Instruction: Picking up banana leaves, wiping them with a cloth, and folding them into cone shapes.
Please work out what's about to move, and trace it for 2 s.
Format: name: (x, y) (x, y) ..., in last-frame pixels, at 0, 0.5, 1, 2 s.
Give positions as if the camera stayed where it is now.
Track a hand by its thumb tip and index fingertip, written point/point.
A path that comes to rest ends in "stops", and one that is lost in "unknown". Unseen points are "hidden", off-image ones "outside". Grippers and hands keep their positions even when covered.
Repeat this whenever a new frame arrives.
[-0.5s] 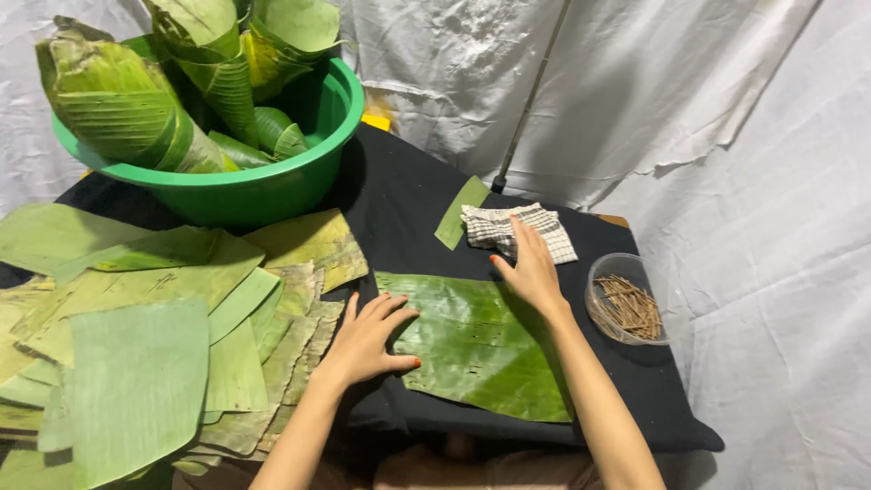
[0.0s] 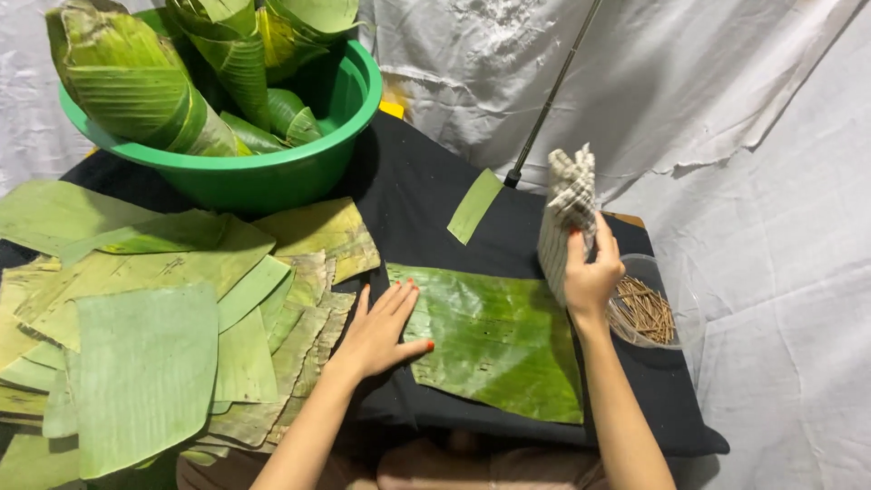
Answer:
white checkered cloth: (568, 218) (493, 323) (524, 330) (519, 334)
left hand: (432, 345)/(416, 295) (421, 327)/(408, 284) (423, 288)/(378, 253) (412, 280)/(406, 265)
right hand: (572, 235)/(588, 211) (452, 328)/(470, 292) (480, 322)/(518, 293) (469, 345)/(486, 301)

